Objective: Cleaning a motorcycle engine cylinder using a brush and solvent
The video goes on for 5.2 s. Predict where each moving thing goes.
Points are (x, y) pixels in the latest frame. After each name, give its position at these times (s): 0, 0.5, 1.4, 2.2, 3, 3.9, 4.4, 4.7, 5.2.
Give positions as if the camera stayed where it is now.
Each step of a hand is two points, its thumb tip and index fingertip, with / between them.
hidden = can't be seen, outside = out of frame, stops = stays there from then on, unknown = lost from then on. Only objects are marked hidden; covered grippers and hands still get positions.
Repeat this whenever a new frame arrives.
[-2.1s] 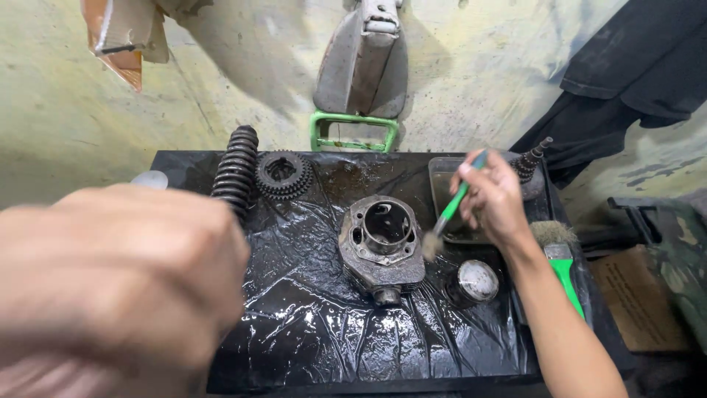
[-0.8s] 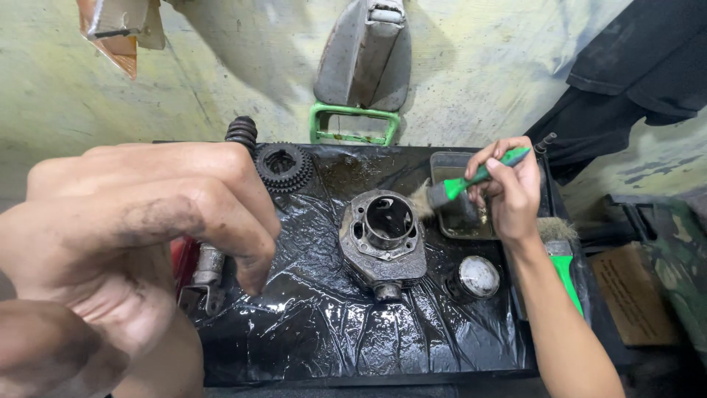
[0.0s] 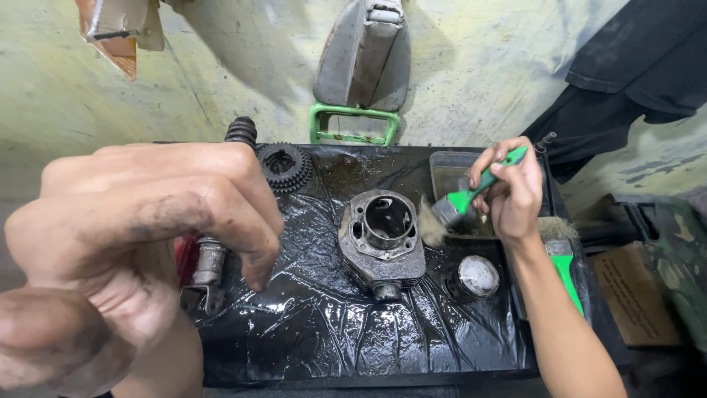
green-handled paintbrush: (466, 197) (465, 212) (467, 208) (461, 207) (467, 183) (406, 162) (364, 195) (356, 202) (361, 200)
right hand: (494, 165)/(501, 158) (484, 175)/(485, 166) (486, 168)/(485, 154) (481, 162)/(472, 154) (509, 148)/(507, 142) (454, 134)/(455, 123) (382, 171)/(384, 160) (370, 191)/(371, 181) (373, 201)/(375, 192)

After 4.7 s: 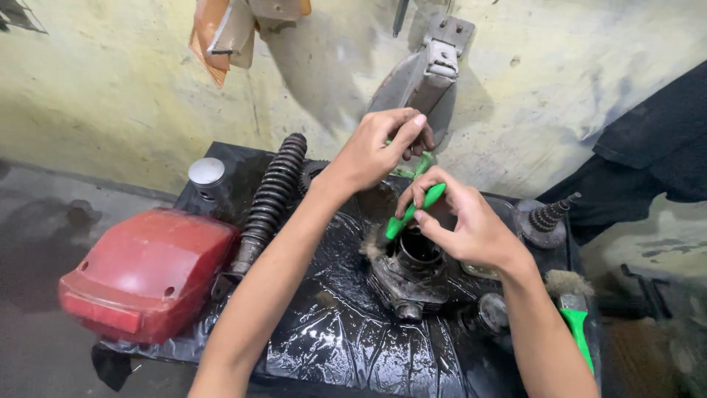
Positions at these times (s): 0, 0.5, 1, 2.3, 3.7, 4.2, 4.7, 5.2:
green-handled paintbrush: (400, 221) (406, 219) (408, 220) (411, 213) (403, 228) (415, 234) (435, 247) (468, 252)
left hand: (424, 116)/(428, 146) (432, 167)/(429, 158) (444, 157)/(434, 162) (443, 152)/(448, 118) (433, 141)/(414, 156) (434, 146)/(421, 161) (435, 151)/(422, 166) (389, 106)/(399, 136)
right hand: (414, 214)/(417, 205) (416, 222)/(420, 215) (422, 224)/(421, 211) (430, 210)/(432, 202) (418, 211)/(425, 208) (435, 225)/(445, 223) (455, 233)/(464, 233) (494, 236)/(499, 232)

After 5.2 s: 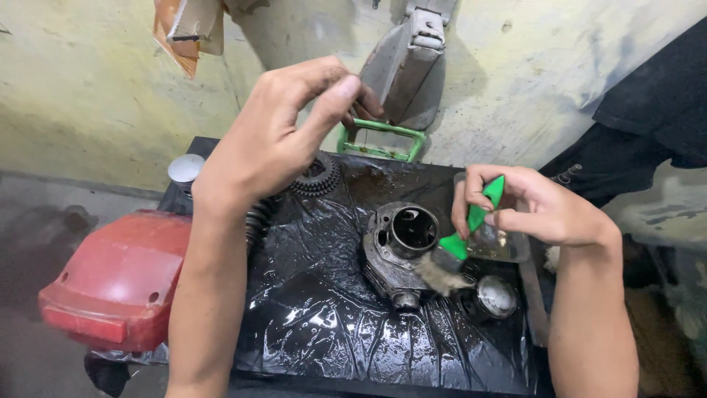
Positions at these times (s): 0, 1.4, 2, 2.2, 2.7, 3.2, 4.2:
green-handled paintbrush: (461, 237) (426, 171) (443, 171) (439, 175) (454, 173) (514, 180) (485, 213)
left hand: (356, 81)/(374, 116) (335, 73)/(347, 87) (316, 61)/(298, 149) (318, 62)/(327, 147) (297, 53)/(337, 136) (286, 54)/(330, 139) (292, 64)/(336, 147)
right hand: (488, 218)/(493, 213) (451, 148)/(448, 144) (464, 137)/(467, 137) (461, 145)/(462, 145) (473, 135)/(478, 136) (543, 144)/(553, 148) (504, 167)/(509, 176)

